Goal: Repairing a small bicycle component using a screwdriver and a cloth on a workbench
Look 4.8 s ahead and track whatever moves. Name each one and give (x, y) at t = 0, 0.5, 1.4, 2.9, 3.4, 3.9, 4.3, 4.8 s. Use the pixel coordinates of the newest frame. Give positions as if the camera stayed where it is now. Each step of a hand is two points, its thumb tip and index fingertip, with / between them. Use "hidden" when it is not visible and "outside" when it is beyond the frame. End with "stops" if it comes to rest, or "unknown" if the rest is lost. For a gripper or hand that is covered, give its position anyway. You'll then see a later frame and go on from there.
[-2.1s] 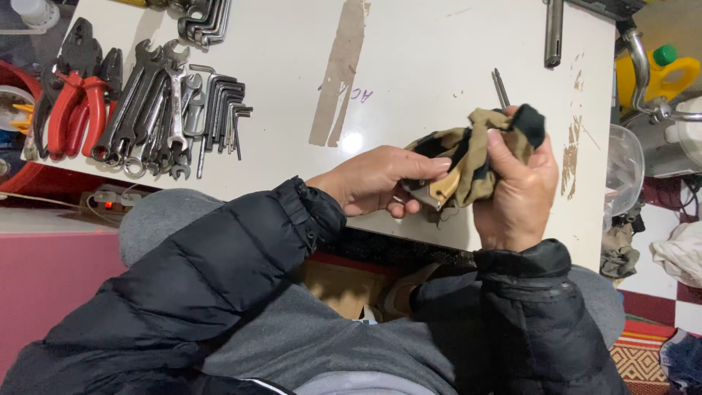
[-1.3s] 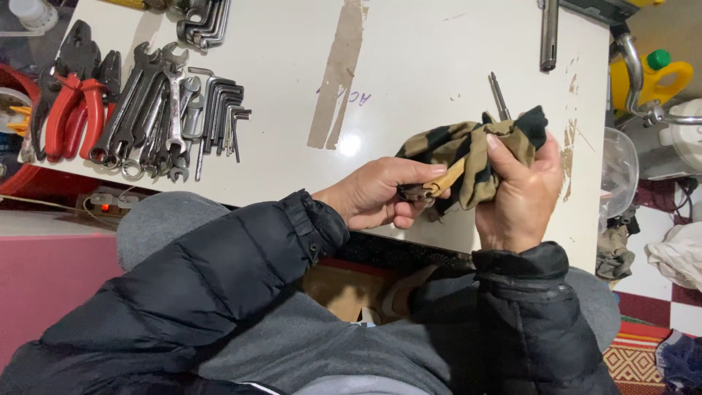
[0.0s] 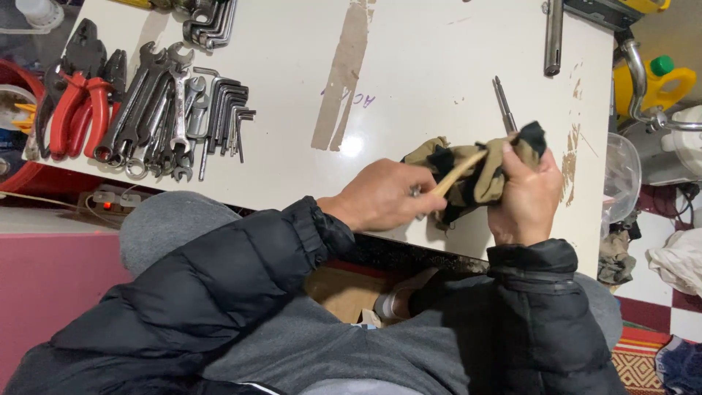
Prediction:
tan bicycle brake lever with metal clamp: (448, 182) (423, 182) (510, 20) outside outside outside stops
khaki and black striped cloth: (474, 173) (440, 167) (455, 184) stops
wooden-handled screwdriver: (509, 123) (509, 123) (509, 123) (509, 123) (509, 123) (509, 123) (541, 109) (632, 127)
left hand: (446, 198)/(433, 203) (422, 190)/(412, 187) (370, 196)/(360, 137) (373, 204)/(364, 141) (372, 204)/(362, 140) (373, 203)/(363, 140) (370, 202)/(360, 138) (393, 185)/(363, 141)
right hand: (497, 143)/(514, 134) (438, 184)/(434, 161) (506, 65)/(511, 64) outside outside (496, 65)/(513, 62) (508, 178)/(515, 158) (534, 161)/(546, 142)

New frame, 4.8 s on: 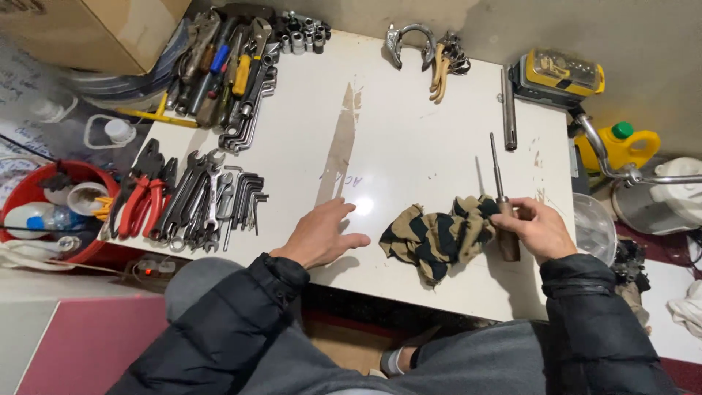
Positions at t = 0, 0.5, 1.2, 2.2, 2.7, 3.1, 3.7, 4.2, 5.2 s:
khaki and black striped cloth: (437, 237) (426, 230) (411, 230) (425, 202) stops
wooden-handled screwdriver: (502, 200) (448, 202) (496, 213) (500, 217) stops
left hand: (372, 241)/(351, 206) (436, 246)/(429, 208) (390, 247)/(388, 243) (429, 228)/(402, 197) (273, 164)/(280, 164) (222, 172)/(229, 189) (241, 183)/(243, 200) (240, 187)/(242, 204) (249, 193)/(250, 205)
right hand: (494, 219)/(505, 203) (446, 230)/(446, 212) (491, 235)/(504, 223) (496, 234)/(518, 219) (500, 225)/(521, 213) (514, 210)/(526, 207) (542, 215)/(550, 217) (568, 235)/(572, 238) (541, 230)/(543, 230)

